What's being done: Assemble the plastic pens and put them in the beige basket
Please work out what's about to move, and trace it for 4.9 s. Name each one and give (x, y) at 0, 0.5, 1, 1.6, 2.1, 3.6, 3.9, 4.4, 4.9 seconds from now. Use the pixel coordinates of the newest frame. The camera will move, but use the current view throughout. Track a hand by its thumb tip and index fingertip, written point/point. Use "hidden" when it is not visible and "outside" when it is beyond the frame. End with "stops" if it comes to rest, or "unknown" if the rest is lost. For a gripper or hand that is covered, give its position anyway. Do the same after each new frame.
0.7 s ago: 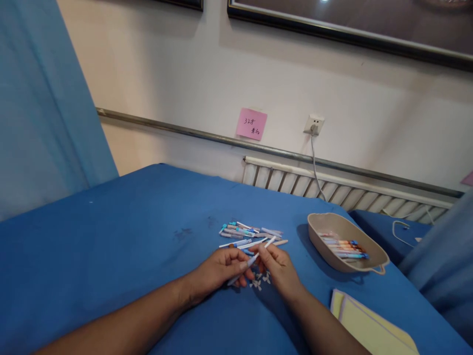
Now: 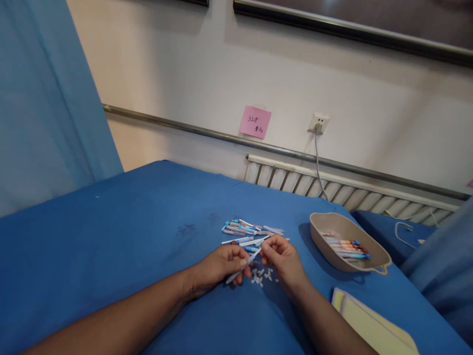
white pen refill: (260, 248) (272, 239) (269, 240) (265, 241) (268, 238) (269, 239) (267, 239) (265, 239) (270, 233)
clear pen barrel: (239, 270) (249, 260) stops
left hand: (251, 261)/(250, 267) (241, 251)/(244, 254) (228, 244)/(230, 246) (224, 251)/(226, 251) (244, 253)/(243, 253) (247, 246)/(238, 251) (246, 246)/(238, 251) (250, 239)/(241, 245) (244, 229)/(245, 241)
right hand: (263, 244)/(264, 249) (286, 232)/(286, 239) (284, 231)/(284, 239) (279, 232)/(280, 239) (281, 230)/(281, 236) (283, 230)/(282, 238) (279, 232)/(278, 240) (275, 235)/(275, 240) (284, 231)/(283, 236)

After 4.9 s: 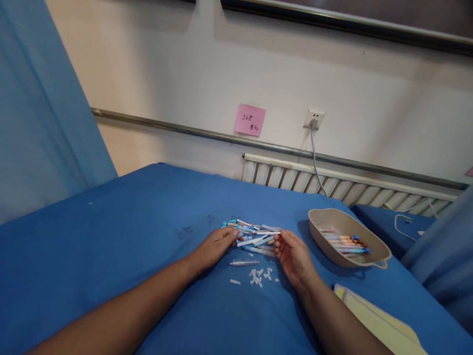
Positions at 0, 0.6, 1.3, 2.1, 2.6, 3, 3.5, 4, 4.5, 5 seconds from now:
white pen refill: (268, 233) (265, 235) (258, 246) (246, 224) (252, 236) hidden hidden hidden hidden hidden
translucent pen barrel: hidden hidden (248, 252) (234, 244) (235, 253) (248, 250) (249, 252) (248, 248) (249, 245) (244, 243)
orange pen top: hidden hidden hidden (285, 253) (284, 235) (272, 240) (265, 250) (265, 249) (270, 246) (270, 246)
left hand: (240, 230)/(243, 243) (244, 236)/(236, 250) (251, 250)/(246, 263) (242, 234)/(242, 238) (248, 241)/(246, 250) (253, 252)/(250, 255) (253, 254)/(252, 259) (253, 249)/(251, 249) (248, 240)/(247, 246) (250, 252)/(249, 240)
right hand: (282, 230)/(281, 235) (280, 230)/(279, 236) (257, 247)/(258, 252) (287, 240)/(293, 248) (280, 236)/(281, 230) (268, 241)/(271, 238) (260, 251)/(262, 249) (257, 252)/(257, 252) (260, 247)/(262, 245) (260, 246)/(262, 246)

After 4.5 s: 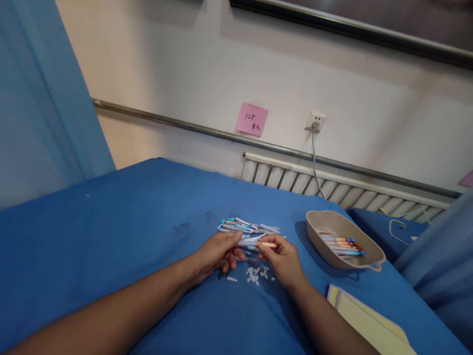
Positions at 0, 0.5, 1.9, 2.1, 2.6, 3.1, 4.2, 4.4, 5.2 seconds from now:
translucent pen barrel: (247, 243) (243, 241) (215, 223) (212, 218) (224, 236) (227, 231) (232, 238) stops
orange pen top: (268, 245) (268, 244) (223, 206) (217, 203) (236, 232) (239, 223) (244, 230) (243, 228) (241, 224)
blue pen top: hidden hidden hidden hidden hidden (263, 239) (271, 258) (273, 257) (274, 260)
left hand: (246, 238)/(245, 244) (249, 250)/(247, 238) (221, 212)/(225, 219) (223, 213)/(221, 220) (231, 242)/(234, 238) (237, 236)/(236, 239) (244, 241)/(243, 242) (245, 240)/(243, 244) (245, 240)/(243, 238)
right hand: (258, 245)/(259, 244) (258, 245)/(260, 245) (274, 240)/(273, 244) (273, 242)/(273, 246) (273, 241)/(272, 245) (270, 237)/(269, 239) (275, 248)/(278, 253) (276, 245)/(279, 247) (243, 282)/(233, 283)

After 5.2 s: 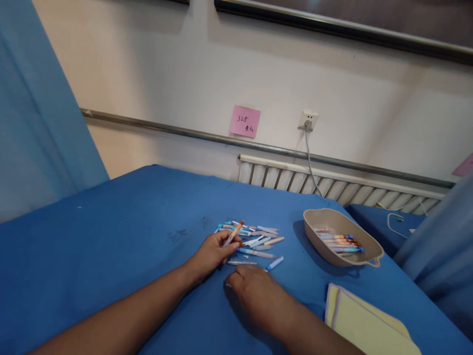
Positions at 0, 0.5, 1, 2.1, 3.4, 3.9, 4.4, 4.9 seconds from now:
translucent pen barrel: (228, 241) (231, 245) (232, 254) (231, 252) (236, 260) (235, 261) (234, 250) (233, 248)
orange pen top: (237, 229) (241, 234) (245, 247) (243, 243) (249, 250) (249, 251) (243, 238) (240, 235)
small white pen plunger: (228, 285) (256, 246) (260, 240) (246, 258) (259, 241) (258, 241) hidden hidden
left hand: (242, 245)/(240, 243) (244, 249)/(243, 250) (243, 260)/(244, 265) (245, 259)/(245, 260) (250, 269)/(248, 267) (248, 269)/(246, 270) (246, 256)/(245, 256) (245, 253)/(244, 256)
right hand: (241, 288)/(232, 290) (256, 245)/(258, 246) (264, 239)/(263, 240) (245, 260)/(247, 260) (263, 237)/(262, 242) (259, 241)/(260, 247) (254, 246)/(254, 249) (245, 260)/(245, 260)

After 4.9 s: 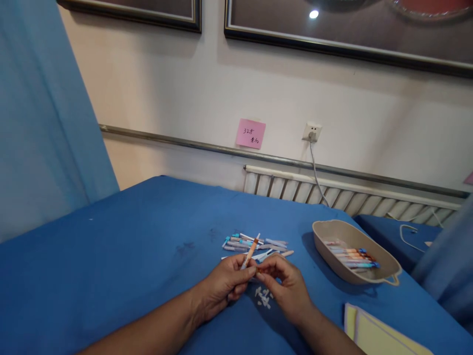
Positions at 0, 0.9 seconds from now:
translucent pen barrel: (246, 261) (257, 268)
orange pen top: (253, 248) (268, 261)
left hand: (259, 267)/(257, 270) (260, 264)/(259, 280)
right hand: (258, 275)/(258, 275) (282, 247)/(274, 256)

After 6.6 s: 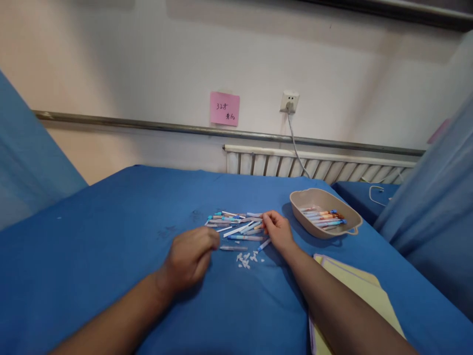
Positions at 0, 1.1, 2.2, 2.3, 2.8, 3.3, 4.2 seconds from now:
white pen refill: hidden hidden hidden hidden (230, 237) (233, 246) (255, 224)
left hand: (209, 241)/(216, 245) (215, 232)/(216, 235) (213, 234)/(216, 237) (212, 235)/(215, 238) (230, 238)/(225, 240) (235, 244)/(231, 243) (234, 241)/(233, 241)
right hand: (263, 215)/(260, 221) (249, 228)/(249, 233) (247, 229)/(248, 235) (248, 229)/(248, 235) (242, 245)/(232, 233) (243, 243)/(232, 234) (250, 223)/(248, 229)

